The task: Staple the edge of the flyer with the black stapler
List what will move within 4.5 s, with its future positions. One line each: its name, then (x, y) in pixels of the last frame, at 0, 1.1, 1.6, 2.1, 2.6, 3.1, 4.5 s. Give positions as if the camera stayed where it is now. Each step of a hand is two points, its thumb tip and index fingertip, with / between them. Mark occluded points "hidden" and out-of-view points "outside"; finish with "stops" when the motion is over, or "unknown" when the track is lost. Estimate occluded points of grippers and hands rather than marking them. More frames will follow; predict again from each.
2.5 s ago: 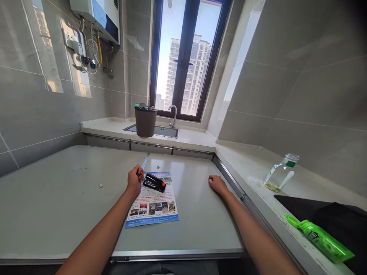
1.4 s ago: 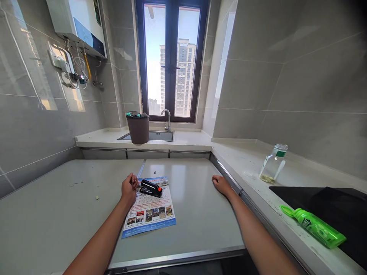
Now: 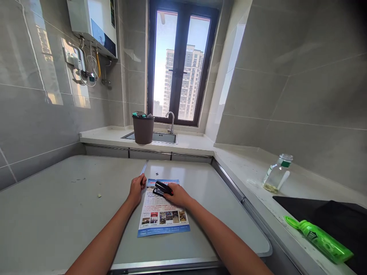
black stapler with orange button: (163, 189) (182, 189) (179, 194) stops
blue and white printed flyer: (163, 206) (185, 203) (185, 207) stops
left hand: (145, 174)/(143, 183) (167, 198)/(170, 191) (168, 203)/(171, 194) (168, 199)/(170, 197) (168, 199)/(170, 197) (168, 199)/(170, 197) (169, 191)/(168, 189)
right hand: (164, 195)/(167, 192) (184, 196)/(184, 193) (181, 199)/(182, 195) (190, 187)/(192, 194) (193, 189)/(200, 192) (191, 190)/(198, 191) (182, 195)/(180, 188)

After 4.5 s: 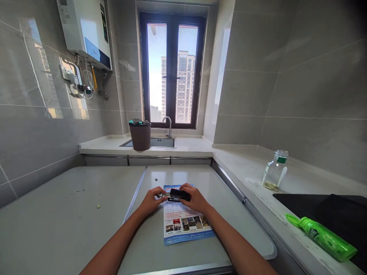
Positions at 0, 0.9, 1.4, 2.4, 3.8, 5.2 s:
left hand: (168, 196)/(168, 195) (164, 194)/(167, 194) (163, 195)/(166, 194) (162, 188)/(164, 191) (171, 207)/(173, 199) (166, 192)/(164, 198)
right hand: (182, 200)/(179, 193) (179, 199)/(172, 198) (180, 198)/(173, 198) (181, 203)/(183, 197) (174, 206)/(166, 204) (208, 186)/(204, 182)

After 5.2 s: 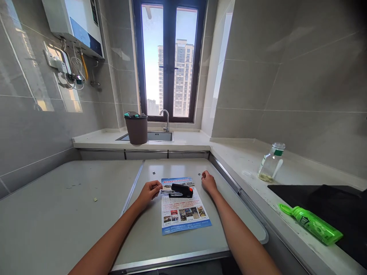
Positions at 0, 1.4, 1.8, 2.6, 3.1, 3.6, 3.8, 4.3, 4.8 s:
left hand: (163, 185)/(161, 191) (152, 185)/(150, 182) (155, 179)/(159, 176) (160, 184)/(160, 182) (163, 188)/(165, 188) (164, 193)/(167, 191) (163, 193)/(167, 192) (163, 194)/(167, 193) (162, 196)/(163, 196)
right hand: (205, 178)/(201, 175) (184, 185)/(189, 191) (184, 185)/(190, 191) (183, 182)/(180, 183) (175, 198)/(172, 190) (175, 198)/(173, 191) (175, 198)/(173, 192) (175, 198)/(174, 192) (177, 196)/(176, 190)

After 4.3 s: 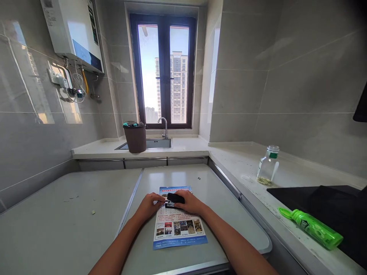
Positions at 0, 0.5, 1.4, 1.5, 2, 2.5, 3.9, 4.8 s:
black stapler with orange button: (176, 201) (180, 200) (177, 198) (177, 196) (177, 198) (190, 198) (209, 195) (209, 195)
blue and white printed flyer: (178, 215) (178, 215) (178, 215) (178, 215) (178, 215) (194, 217) (210, 210) (210, 210)
left hand: (162, 203)/(166, 202) (161, 205)/(163, 205) (166, 201)/(161, 201) (163, 196)/(159, 200) (158, 194)/(155, 201) (159, 195)/(154, 203) (156, 192)/(152, 201) (156, 192)/(152, 202)
right hand: (175, 207)/(173, 201) (176, 204)/(175, 199) (173, 202)/(172, 195) (174, 199)/(174, 193) (175, 201)/(173, 195) (190, 205)/(189, 199) (216, 177)/(219, 187) (214, 179)/(218, 188)

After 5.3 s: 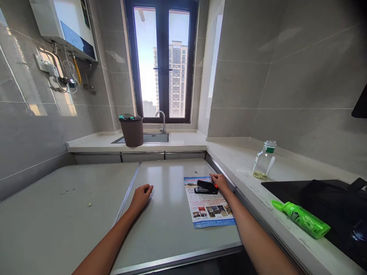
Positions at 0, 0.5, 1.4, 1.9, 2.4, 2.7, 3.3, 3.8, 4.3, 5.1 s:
black stapler with orange button: (207, 187) (207, 187) (207, 187) (207, 187) (207, 187) (207, 187) (174, 192) (140, 196) (131, 196) (143, 196)
blue and white printed flyer: (208, 201) (208, 201) (208, 201) (208, 201) (208, 201) (208, 201) (181, 206) (146, 214) (148, 213) (152, 213)
small strip of staples: (196, 172) (196, 172) (196, 172) (196, 172) (196, 172) (196, 172) (179, 175) (163, 177) (145, 179) (145, 179)
left hand: (153, 186)/(149, 194) (153, 186)/(149, 194) (153, 186)/(149, 195) (153, 186)/(149, 195) (151, 187)/(146, 195) (152, 188)/(146, 196) (150, 188)/(146, 196) (139, 184)/(137, 192) (142, 184)/(142, 191) (143, 185)/(144, 189)
right hand: (209, 173)/(214, 182) (209, 174)/(214, 182) (209, 176)/(214, 183) (209, 178)/(210, 184) (198, 178)/(200, 178) (201, 179)/(197, 172) (183, 182)/(178, 177) (153, 186)/(149, 180) (158, 185)/(155, 184) (181, 178)/(181, 182)

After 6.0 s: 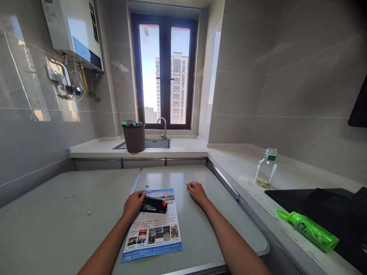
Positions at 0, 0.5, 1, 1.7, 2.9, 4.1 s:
black stapler with orange button: (154, 205) (154, 205) (154, 205) (154, 206) (174, 200) (172, 200)
blue and white printed flyer: (154, 222) (154, 222) (154, 222) (152, 223) (177, 220) (174, 220)
left hand: (145, 193)/(145, 200) (146, 193)/(145, 199) (146, 193)/(145, 201) (143, 191)/(141, 199) (160, 205)/(161, 204) (163, 207)/(165, 202)
right hand: (187, 184)/(188, 191) (163, 208)/(159, 197) (164, 214)/(160, 202) (161, 216)/(159, 202) (178, 205)/(178, 200) (184, 200)/(179, 196)

